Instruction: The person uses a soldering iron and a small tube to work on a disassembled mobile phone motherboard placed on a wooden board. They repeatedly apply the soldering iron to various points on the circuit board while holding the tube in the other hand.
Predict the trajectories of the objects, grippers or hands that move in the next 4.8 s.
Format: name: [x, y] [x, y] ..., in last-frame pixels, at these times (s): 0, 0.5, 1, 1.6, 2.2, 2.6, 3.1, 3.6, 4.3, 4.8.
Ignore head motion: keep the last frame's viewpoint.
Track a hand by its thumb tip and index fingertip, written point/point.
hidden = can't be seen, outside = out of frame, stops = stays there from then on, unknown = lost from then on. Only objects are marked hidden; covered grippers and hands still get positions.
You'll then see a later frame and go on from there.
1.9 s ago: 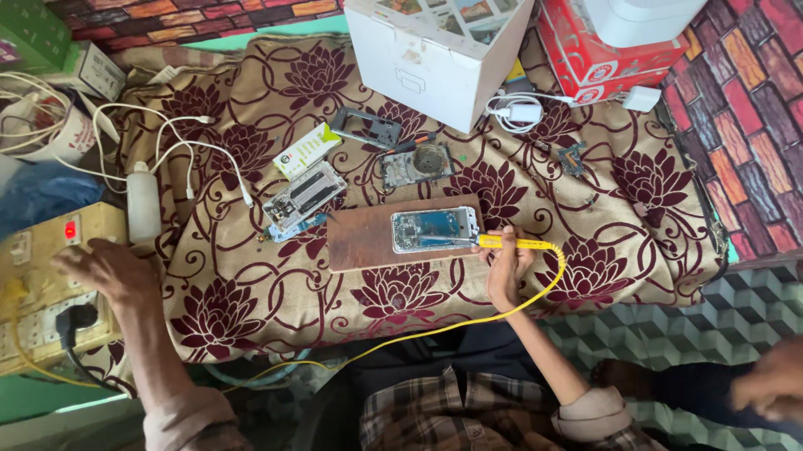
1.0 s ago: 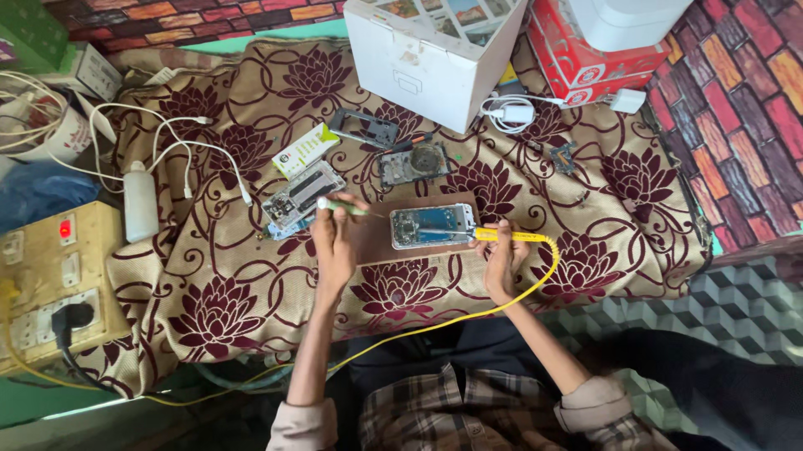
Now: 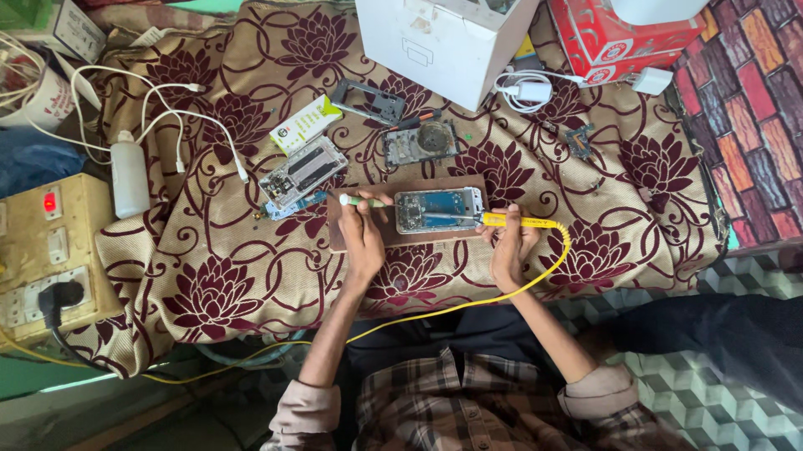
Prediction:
yellow soldering iron: [499, 220] [498, 222] [499, 222] [500, 220] [490, 225] [491, 226] [491, 224] [480, 205] [488, 196] [507, 219]
right hand: [513, 208]/[495, 214] [512, 208]/[492, 216] [512, 208]/[494, 216] [517, 211]/[498, 215] [503, 216]/[488, 220] [504, 214]/[491, 220] [505, 213]/[493, 223] [479, 192]/[487, 211] [496, 186]/[496, 201] [525, 209]/[504, 228]

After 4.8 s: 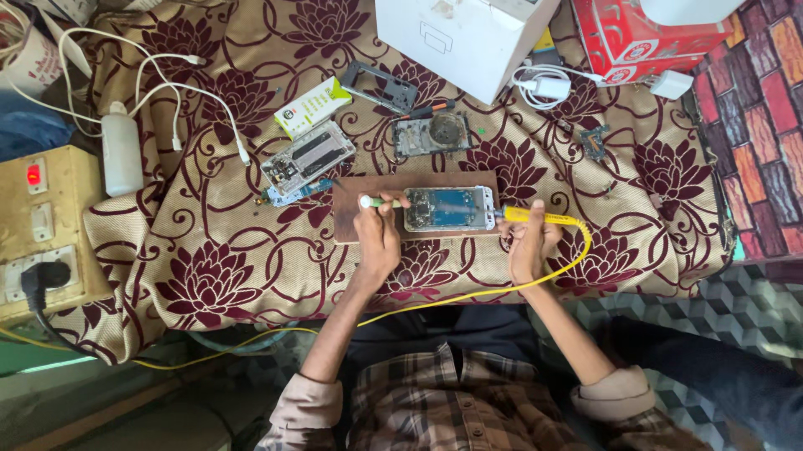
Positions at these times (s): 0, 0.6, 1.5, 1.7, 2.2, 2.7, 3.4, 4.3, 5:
yellow soldering iron: [519, 215] [509, 214] [497, 222] [502, 225] [500, 221] [501, 215] [503, 215] [508, 223] [505, 230]
right hand: [538, 206]/[516, 224] [525, 204]/[501, 215] [508, 217]/[501, 220] [512, 218]/[504, 219] [514, 214]/[502, 215] [515, 207]/[499, 213] [519, 204]/[503, 212] [524, 213]/[511, 220] [517, 224]/[516, 237]

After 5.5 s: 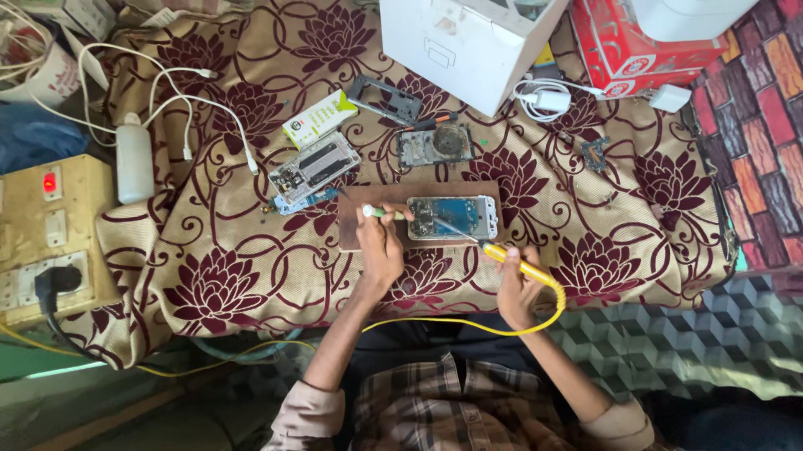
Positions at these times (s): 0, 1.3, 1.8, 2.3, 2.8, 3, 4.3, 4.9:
yellow soldering iron: [499, 254] [499, 241] [495, 251] [504, 248] [505, 246] [514, 235] [506, 238] [505, 232]
right hand: [511, 249]/[506, 259] [508, 238]/[502, 243] [504, 248]/[501, 249] [516, 244]/[508, 245] [521, 240]/[508, 241] [532, 239]/[517, 228] [518, 232]/[509, 232] [515, 227]/[507, 228]

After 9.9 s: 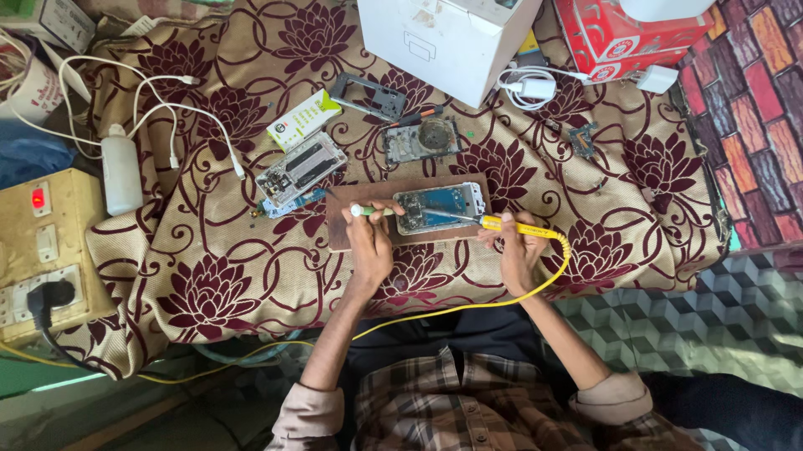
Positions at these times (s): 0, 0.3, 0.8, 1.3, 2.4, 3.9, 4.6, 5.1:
yellow soldering iron: [497, 223] [496, 220] [499, 219] [497, 217] [501, 220] [482, 196] [496, 219] [501, 221]
right hand: [507, 215]/[496, 222] [506, 215]/[496, 218] [509, 214]/[497, 218] [508, 212]/[496, 215] [513, 214]/[499, 218] [482, 187]/[490, 205] [507, 210]/[500, 222] [512, 213]/[499, 221]

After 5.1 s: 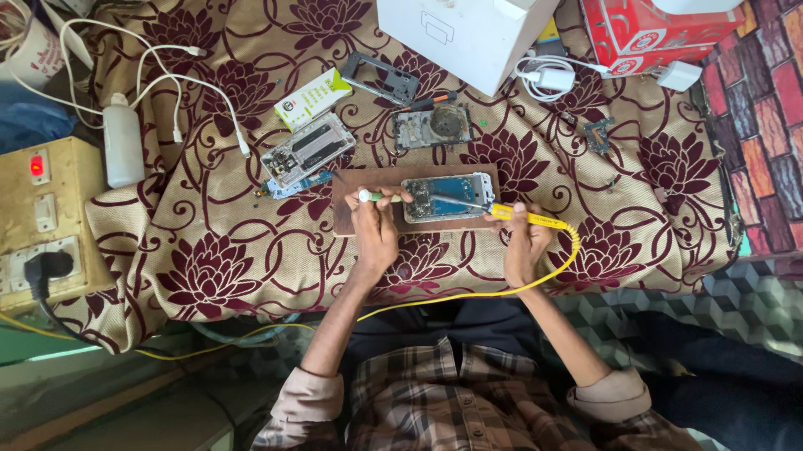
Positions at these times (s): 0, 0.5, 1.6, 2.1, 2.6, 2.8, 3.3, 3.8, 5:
yellow soldering iron: [506, 213] [501, 210] [501, 235] [497, 232] [508, 212] [507, 209] [509, 153] [493, 140] [518, 187]
right hand: [518, 205]/[503, 213] [510, 204]/[508, 223] [513, 235]/[504, 237] [508, 230]/[496, 233] [524, 217]/[507, 212] [522, 215]/[511, 202] [519, 149]/[510, 146] [497, 136]/[492, 137] [535, 184]/[512, 193]

